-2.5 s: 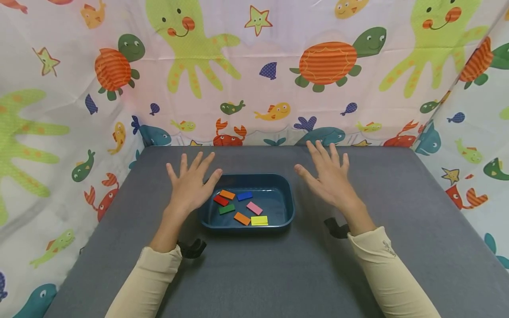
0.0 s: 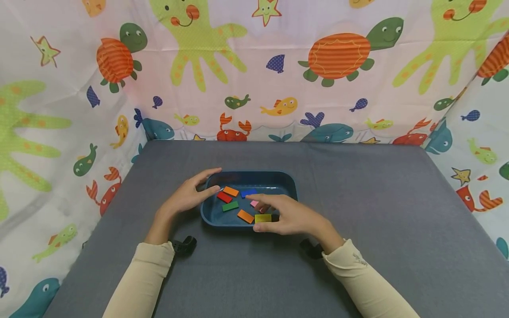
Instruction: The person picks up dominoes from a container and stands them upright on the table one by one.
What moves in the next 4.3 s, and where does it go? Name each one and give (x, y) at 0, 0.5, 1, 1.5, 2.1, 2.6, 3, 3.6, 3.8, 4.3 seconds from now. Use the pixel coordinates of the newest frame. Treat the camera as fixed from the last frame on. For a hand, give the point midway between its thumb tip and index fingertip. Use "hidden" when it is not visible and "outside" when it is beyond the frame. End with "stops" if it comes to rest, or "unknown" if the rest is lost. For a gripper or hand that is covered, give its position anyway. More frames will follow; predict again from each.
right hand: (252, 211) (251, 217) (253, 221) (253, 226) (255, 221) (255, 220) (256, 220) (256, 222) (256, 221) (257, 217)

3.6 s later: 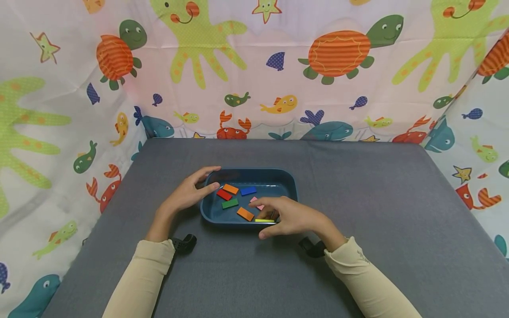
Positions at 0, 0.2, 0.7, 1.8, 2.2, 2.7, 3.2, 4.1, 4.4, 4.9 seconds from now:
yellow domino: (265, 220) (265, 220) (265, 220) (264, 219) (266, 215) (288, 192) (322, 175) (337, 183) (336, 186) (329, 191)
right hand: (256, 219) (256, 219) (256, 215) (259, 213) (263, 211) (286, 193) (319, 177) (334, 182) (334, 186) (327, 190)

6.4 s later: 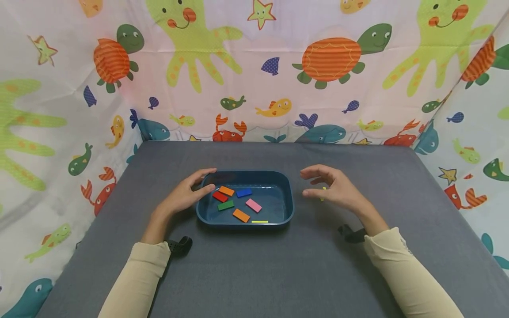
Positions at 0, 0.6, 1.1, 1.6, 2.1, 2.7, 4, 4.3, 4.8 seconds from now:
yellow domino: (260, 222) (260, 222) (260, 222) hidden hidden hidden (257, 216) (267, 208) (299, 196)
right hand: (304, 183) (272, 195) (253, 213) (251, 223) (252, 224) (252, 221) (255, 214) (267, 207) (297, 195)

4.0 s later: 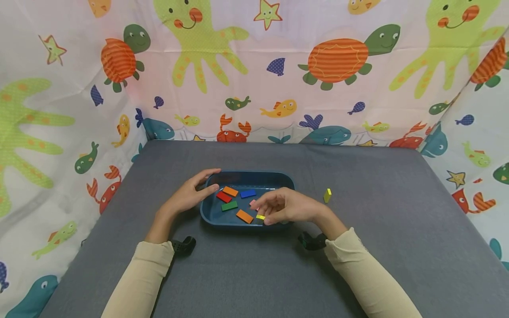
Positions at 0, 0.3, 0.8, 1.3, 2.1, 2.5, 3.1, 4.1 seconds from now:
yellow domino: (261, 217) (272, 209) (304, 197) (337, 183) (341, 193) (338, 195) stops
right hand: (260, 214) (271, 208) (302, 197) (334, 182) (340, 191) (336, 193) (335, 194) (316, 184)

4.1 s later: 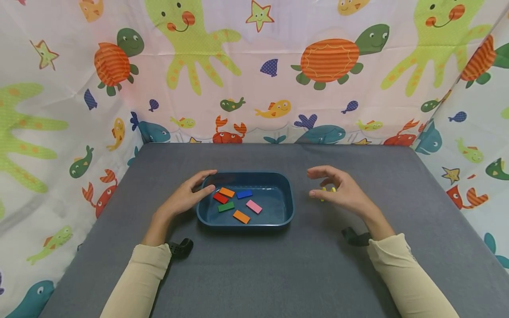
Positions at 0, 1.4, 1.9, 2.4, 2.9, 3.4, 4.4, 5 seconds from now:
right hand: (311, 182) (247, 223) (241, 215) (235, 222) (234, 223) (237, 223) (241, 215) (248, 212)

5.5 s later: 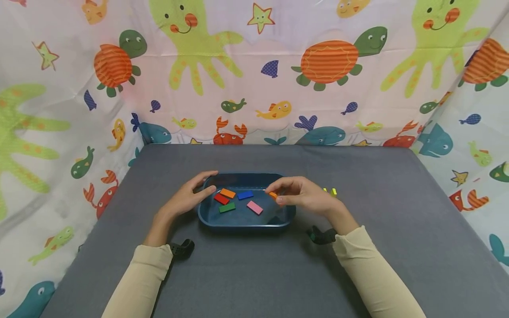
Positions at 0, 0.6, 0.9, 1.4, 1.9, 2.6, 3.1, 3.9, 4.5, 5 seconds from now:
orange domino: (274, 195) (317, 184) (332, 184) (348, 189) (342, 196) stops
right hand: (273, 196) (314, 182) (331, 181) (347, 186) (341, 194) (341, 194) (341, 186) (288, 188) (256, 195) (248, 202)

